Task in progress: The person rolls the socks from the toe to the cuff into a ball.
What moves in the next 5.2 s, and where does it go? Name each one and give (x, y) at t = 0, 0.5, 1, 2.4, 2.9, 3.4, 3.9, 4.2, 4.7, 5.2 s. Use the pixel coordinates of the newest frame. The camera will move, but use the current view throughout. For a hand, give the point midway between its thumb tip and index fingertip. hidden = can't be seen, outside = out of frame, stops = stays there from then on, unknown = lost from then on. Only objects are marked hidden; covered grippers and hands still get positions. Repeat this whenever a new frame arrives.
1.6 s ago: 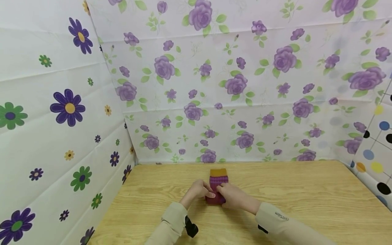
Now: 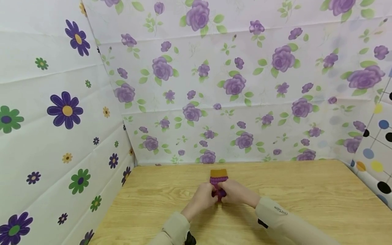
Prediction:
purple and maroon socks with mustard cuffs: (219, 186) (222, 190) (222, 190) (223, 194) (223, 197) (224, 199) (229, 198) stops
left hand: (213, 194) (217, 198) (217, 195) (218, 195) (219, 195) (218, 195) (225, 204) (224, 203) (222, 201) (225, 198)
right hand: (218, 193) (221, 196) (222, 195) (222, 197) (223, 201) (228, 201) (228, 200) (224, 196) (223, 193) (224, 191)

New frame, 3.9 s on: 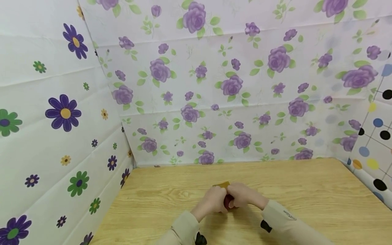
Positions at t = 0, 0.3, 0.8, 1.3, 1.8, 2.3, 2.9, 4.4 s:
left hand: (223, 204) (223, 203) (221, 201) (223, 198) (222, 197) (224, 195) (223, 196) (221, 196)
right hand: (226, 200) (223, 196) (222, 193) (222, 191) (223, 194) (224, 196) (224, 195) (224, 193)

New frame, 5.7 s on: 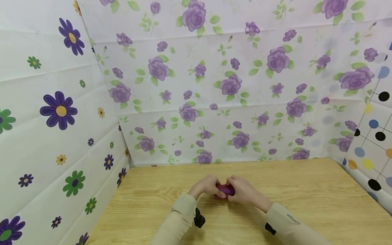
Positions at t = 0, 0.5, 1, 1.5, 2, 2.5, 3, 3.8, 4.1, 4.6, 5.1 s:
purple and maroon socks with mustard cuffs: (225, 191) (223, 187) (223, 187) (226, 188) (228, 183) (225, 176) (225, 175) (226, 174) (225, 174) (229, 183) (234, 184)
left hand: (219, 193) (223, 184) (222, 183) (225, 183) (224, 181) (222, 172) (223, 170) (225, 171) (222, 171) (224, 184) (229, 181)
right hand: (223, 190) (223, 186) (223, 188) (224, 190) (223, 183) (223, 173) (226, 170) (227, 171) (231, 166) (229, 168) (230, 175)

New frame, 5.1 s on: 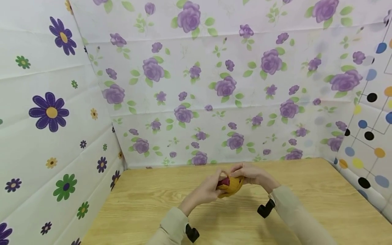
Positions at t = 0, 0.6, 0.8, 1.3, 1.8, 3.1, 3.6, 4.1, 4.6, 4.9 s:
purple and maroon socks with mustard cuffs: (229, 185) (226, 184) (225, 182) (217, 167) (215, 162) (224, 174) (221, 173) (226, 184) (222, 179) (221, 175)
left hand: (224, 182) (222, 177) (221, 175) (210, 161) (208, 156) (224, 172) (220, 170) (224, 183) (222, 180) (219, 174)
right hand: (225, 176) (225, 167) (224, 166) (230, 163) (218, 173) (226, 167) (225, 172) (223, 178) (226, 176) (224, 179)

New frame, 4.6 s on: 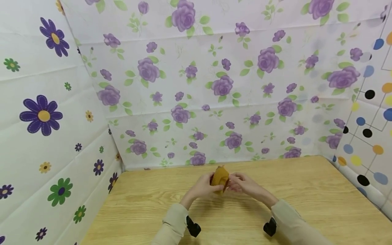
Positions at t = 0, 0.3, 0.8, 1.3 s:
purple and maroon socks with mustard cuffs: (220, 179) (219, 175) (216, 170) (224, 183)
left hand: (220, 180) (217, 174) (215, 168) (218, 180)

